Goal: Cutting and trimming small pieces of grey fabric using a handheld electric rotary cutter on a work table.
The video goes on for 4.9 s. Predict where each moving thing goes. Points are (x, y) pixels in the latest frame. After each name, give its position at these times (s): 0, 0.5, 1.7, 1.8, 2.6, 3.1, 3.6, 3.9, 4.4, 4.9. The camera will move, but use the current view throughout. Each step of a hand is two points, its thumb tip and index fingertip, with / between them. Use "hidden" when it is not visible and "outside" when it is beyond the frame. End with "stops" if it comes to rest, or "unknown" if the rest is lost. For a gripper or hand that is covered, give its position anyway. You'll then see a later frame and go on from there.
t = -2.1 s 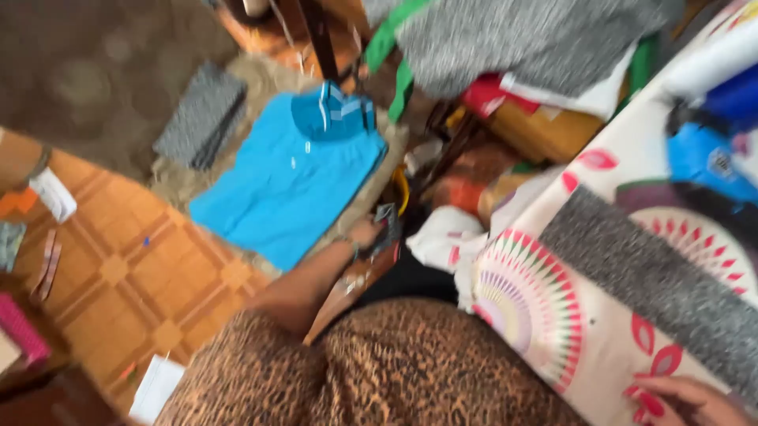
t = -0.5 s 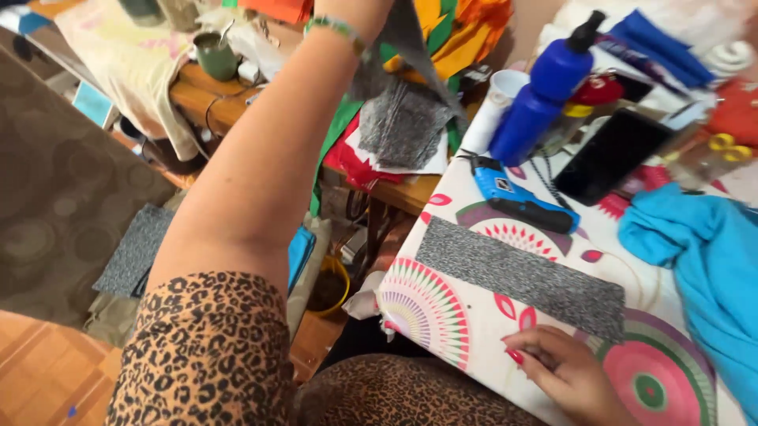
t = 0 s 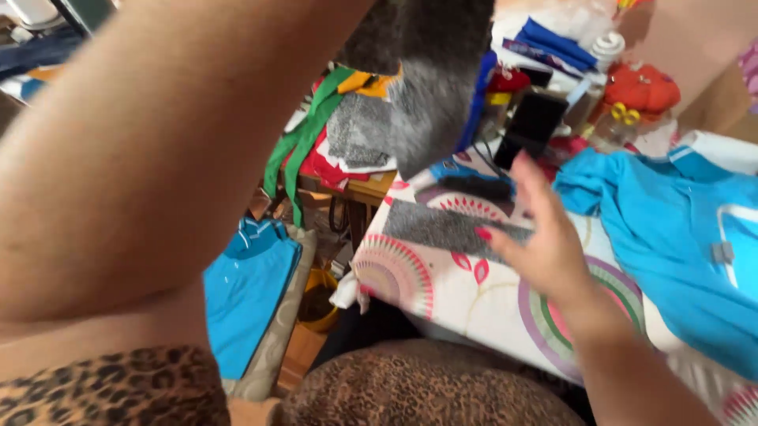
rectangular grey fabric strip: (456, 230) (456, 230) (505, 243) (472, 281) (461, 286) (459, 277) stops
irregular notched grey fabric piece: hidden (434, 202) (481, 257) stops
right hand: (482, 235)/(517, 166) (613, 306)/(592, 271) (579, 289)/(607, 254) (559, 320)/(582, 284) (536, 313)/(539, 291) (546, 312)/(548, 303) (542, 304)/(541, 294) stops

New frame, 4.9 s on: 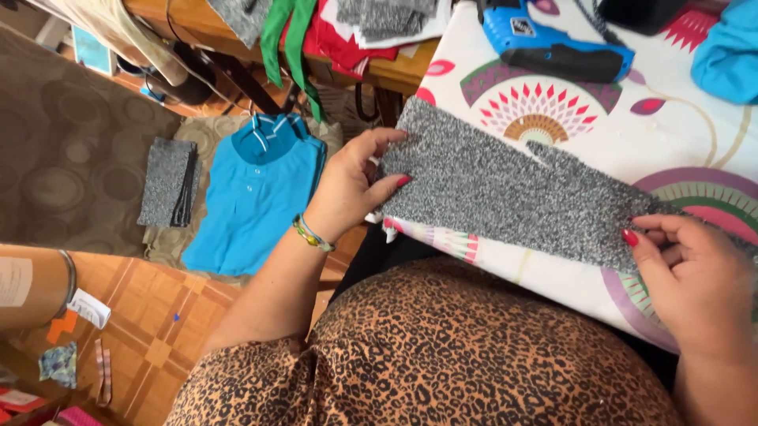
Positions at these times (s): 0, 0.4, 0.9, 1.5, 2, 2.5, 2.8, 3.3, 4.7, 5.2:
rectangular grey fabric strip: (512, 204) (510, 202) (496, 202) (498, 202) (537, 204) (524, 206) (502, 204) (523, 208) (502, 208) (511, 207)
irregular notched grey fabric piece: (551, 161) (551, 161) (574, 168) (536, 159) stops
left hand: (404, 178)/(403, 139) (405, 174)/(403, 135) (398, 177)/(394, 136) (399, 174)/(393, 131) (438, 166)/(432, 115) (434, 169)/(433, 125) (419, 168)/(419, 125) (456, 163)/(444, 122) (405, 158)/(384, 150) (408, 164)/(387, 156)
right hand: (633, 238)/(640, 220) (634, 242)/(642, 221) (726, 256)/(736, 238) (623, 238)/(650, 235) (702, 246)/(733, 246) (685, 252)/(699, 244) (681, 283)/(677, 258) (668, 289)/(666, 257) (665, 285)/(647, 263) (654, 284)/(637, 260)

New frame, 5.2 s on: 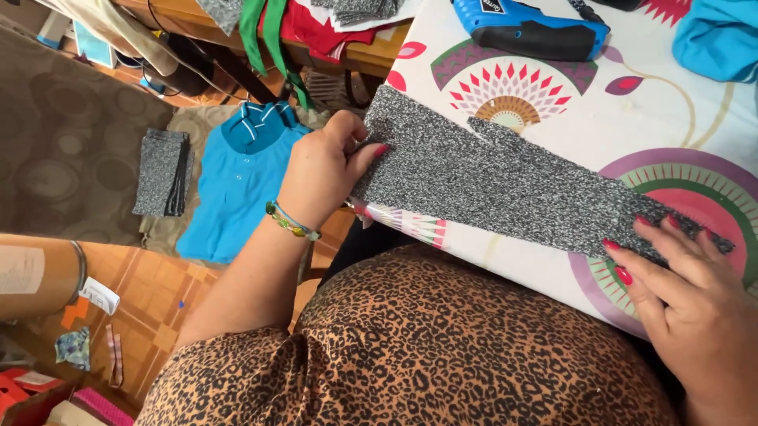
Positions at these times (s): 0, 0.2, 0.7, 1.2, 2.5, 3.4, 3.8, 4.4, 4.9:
rectangular grey fabric strip: (488, 193) (489, 193) (488, 190) (491, 189) (484, 167) (481, 186) (485, 181) (470, 178) (461, 180)
left hand: (381, 150)/(358, 142) (381, 147)/(356, 141) (382, 153)/(352, 134) (476, 226)/(478, 208) (552, 283)/(623, 233) (370, 135)/(352, 135) (368, 142)/(341, 147) (361, 142)/(337, 152) (356, 142)/(334, 152)
right hand: (630, 270)/(613, 245) (631, 269)/(611, 247) (628, 272)/(613, 251) (634, 271)/(617, 251) (639, 271)/(637, 243) (640, 267)/(625, 243) (627, 260)/(616, 234) (638, 265)/(624, 238) (635, 263)/(623, 238)

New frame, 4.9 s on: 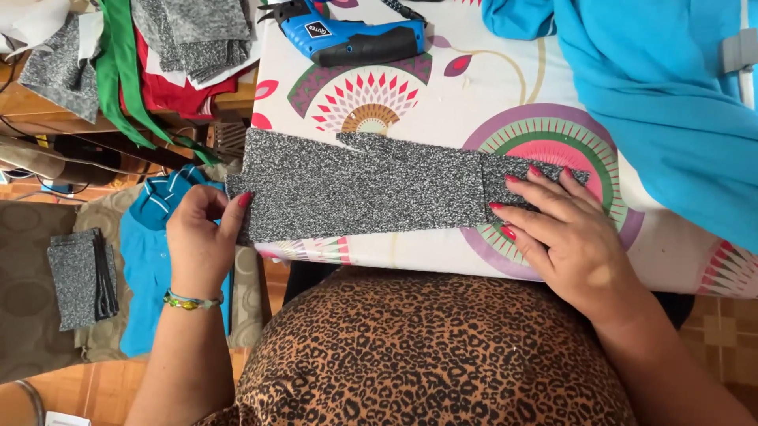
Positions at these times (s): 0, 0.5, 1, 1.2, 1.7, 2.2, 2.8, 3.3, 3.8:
blue electric fabric cutter: (351, 39) (351, 39) (351, 39) (351, 39) (393, 2) (582, 266) (556, 245) (554, 237) (541, 221)
rectangular grey fabric strip: (359, 198) (337, 182) (337, 182) (337, 182) (318, 207) (309, 216) stops
irregular notched grey fabric piece: (381, 146) (381, 146) (381, 146) (381, 146) (399, 155) (369, 167) stops
left hand: (245, 196)/(226, 214) (266, 200)/(227, 175) (429, 257)/(468, 201) (411, 243)/(453, 202) (400, 249)/(419, 188) (437, 241)/(459, 179) (434, 242)/(452, 183) (441, 243)/(445, 186) (441, 243)/(442, 186)
right hand: (513, 228)/(496, 210) (513, 232)/(494, 212) (498, 160)/(485, 141) (406, 77)/(387, 29) (437, 87)/(449, 46) (592, 288)/(591, 279) (559, 274)/(573, 273) (555, 266)/(568, 261) (544, 249)/(553, 242)

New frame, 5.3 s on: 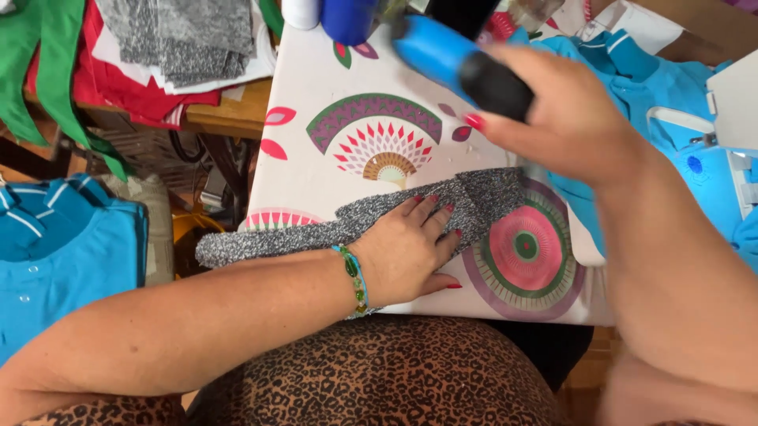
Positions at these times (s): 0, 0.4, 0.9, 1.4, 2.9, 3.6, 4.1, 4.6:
blue electric fabric cutter: (456, 65) (350, 71) (413, 92) stops
rectangular grey fabric strip: (355, 243) (355, 243) (355, 243) (355, 243) (407, 249) (457, 121) (434, 130) (434, 130)
irregular notched grey fabric piece: (377, 211) (377, 211) (377, 211) (377, 211) (377, 211) (377, 211) (411, 235) (397, 166)
small grey fabric offcut: (493, 189) (326, 184) (148, 179) hidden hidden hidden hidden hidden
left hand: (455, 285)/(456, 234) (495, 255)/(495, 200) (132, 206)/(140, 194) (226, 265)/(188, 256) (329, 249)/(300, 236) (361, 65)/(331, 28) (415, 307)/(394, 228) (443, 235)/(436, 186)
right hand: (483, 122)/(479, 73) (381, 110)/(361, 46) (422, 157)/(414, 129) (453, 179)/(448, 177) (503, 243)/(501, 218) (528, 121)/(556, 78) (527, 232)/(538, 222) (395, 22)/outside

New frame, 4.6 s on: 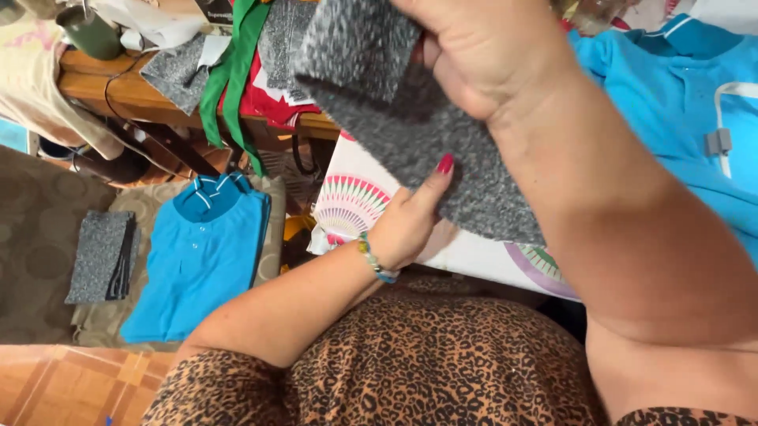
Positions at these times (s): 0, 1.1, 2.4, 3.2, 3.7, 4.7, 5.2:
irregular notched grey fabric piece: (426, 130) (457, 193) (452, 198) (455, 203) (460, 207) (447, 204) (444, 198)
left hand: (448, 170)/(458, 147) (407, 179)/(392, 152) (411, 208)/(414, 202) (411, 172)/(412, 150) (458, 182)/(452, 165) (432, 218)/(437, 186) (438, 229)/(437, 181)
right hand: (380, 5)/outside (499, 204)/(488, 177) (511, 226)/(525, 179) (508, 225)/(512, 199) (494, 196)/(492, 175) (499, 195)/(496, 178) (490, 183)/(491, 172)

